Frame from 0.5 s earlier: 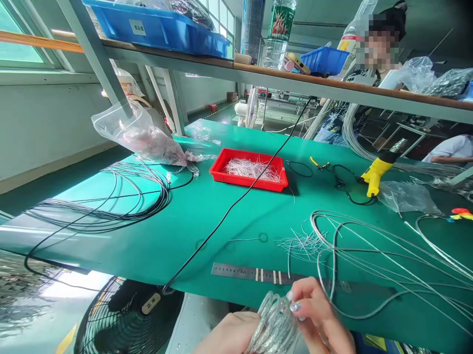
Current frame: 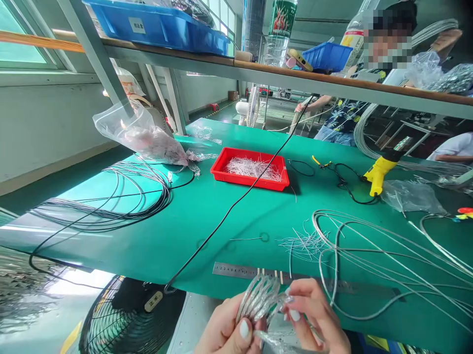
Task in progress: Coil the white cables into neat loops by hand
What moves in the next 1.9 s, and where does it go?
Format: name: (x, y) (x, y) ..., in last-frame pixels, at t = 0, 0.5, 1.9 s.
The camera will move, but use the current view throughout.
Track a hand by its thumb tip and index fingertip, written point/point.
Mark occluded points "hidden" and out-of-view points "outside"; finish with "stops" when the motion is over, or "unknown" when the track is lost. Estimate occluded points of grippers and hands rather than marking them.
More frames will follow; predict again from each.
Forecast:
white cable with plug: (232, 281) (204, 254) (233, 265)

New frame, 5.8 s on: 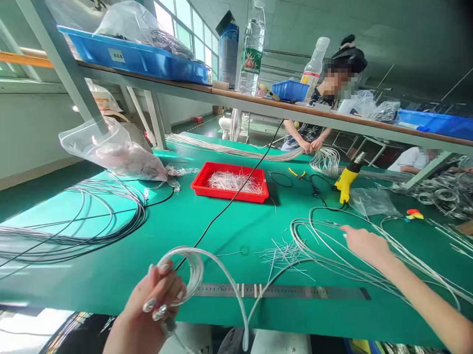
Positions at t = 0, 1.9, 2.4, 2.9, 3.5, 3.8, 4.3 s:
white cable with plug: (183, 275) outside (212, 319) (181, 292) (212, 291) (229, 296) (236, 296)
left hand: (164, 270)/(163, 276) outside unknown

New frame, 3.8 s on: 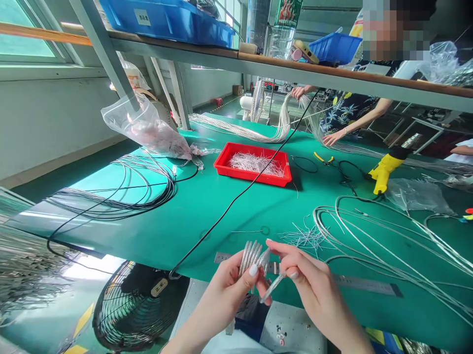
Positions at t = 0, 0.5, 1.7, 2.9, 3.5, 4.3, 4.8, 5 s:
white cable with plug: (254, 264) (261, 265) (200, 237) (245, 244) (258, 261) (274, 281) (264, 278) (221, 243)
left hand: (263, 265)/(265, 279) (267, 264)/(272, 275) (184, 231)/(182, 234) (254, 245)/(257, 261) (260, 259)/(266, 279) (267, 261)/(277, 280) (246, 258)/(253, 277) (200, 234)/(205, 245)
right hand: (289, 266)/(285, 283) (293, 251)/(279, 253) (308, 253)/(310, 251) (284, 246)/(291, 275) (283, 239)/(288, 269) (295, 220)/(284, 233) (284, 229)/(279, 240) (283, 250)/(287, 245)

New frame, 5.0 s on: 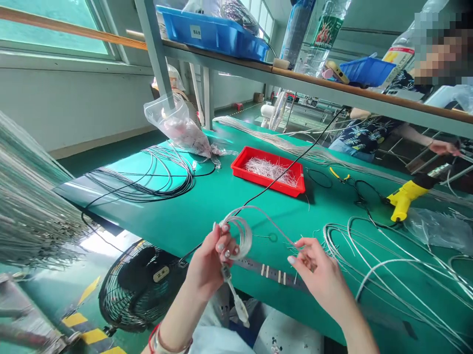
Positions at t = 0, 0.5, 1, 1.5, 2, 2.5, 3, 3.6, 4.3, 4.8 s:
white cable with plug: (236, 237) (206, 226) (257, 255) (262, 255) (264, 258) (263, 257) (266, 261) (262, 259) (234, 239) (265, 266)
left hand: (221, 224)/(224, 235) (219, 224)/(220, 229) (262, 252)/(260, 270) (266, 249)/(268, 271) (265, 257)/(262, 289) (254, 249)/(254, 274) (257, 251)/(267, 264) (251, 243)/(256, 256) (246, 241)/(241, 246) (271, 266)/(270, 282)
right hand: (294, 255)/(297, 252) (283, 302)/(288, 310) (297, 273)/(284, 292) (294, 249)/(280, 241) (290, 251)/(281, 247) (297, 245)/(284, 245) (285, 249)/(281, 249) (280, 258)/(274, 255) (287, 303)/(287, 312) (289, 253)/(284, 257)

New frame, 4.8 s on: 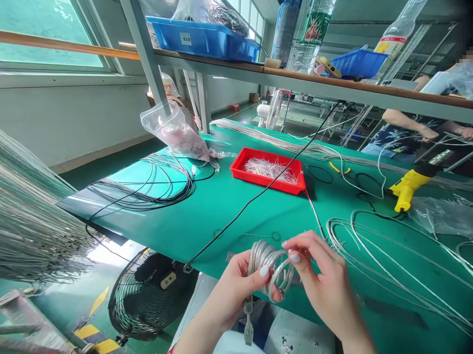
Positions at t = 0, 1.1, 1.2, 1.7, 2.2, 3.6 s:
white cable with plug: (268, 266) (250, 251) (236, 240) (218, 228) (257, 253) (250, 246)
left hand: (274, 266)/(275, 282) (235, 234)/(235, 245) (217, 228)/(220, 234) (214, 227)/(213, 226) (274, 264)/(273, 266) (246, 248)/(246, 254)
right hand: (291, 251)/(287, 256) (292, 249)/(293, 248) (298, 255)/(301, 254) (322, 253)/(322, 250) (296, 269)/(293, 266) (304, 235)/(304, 231)

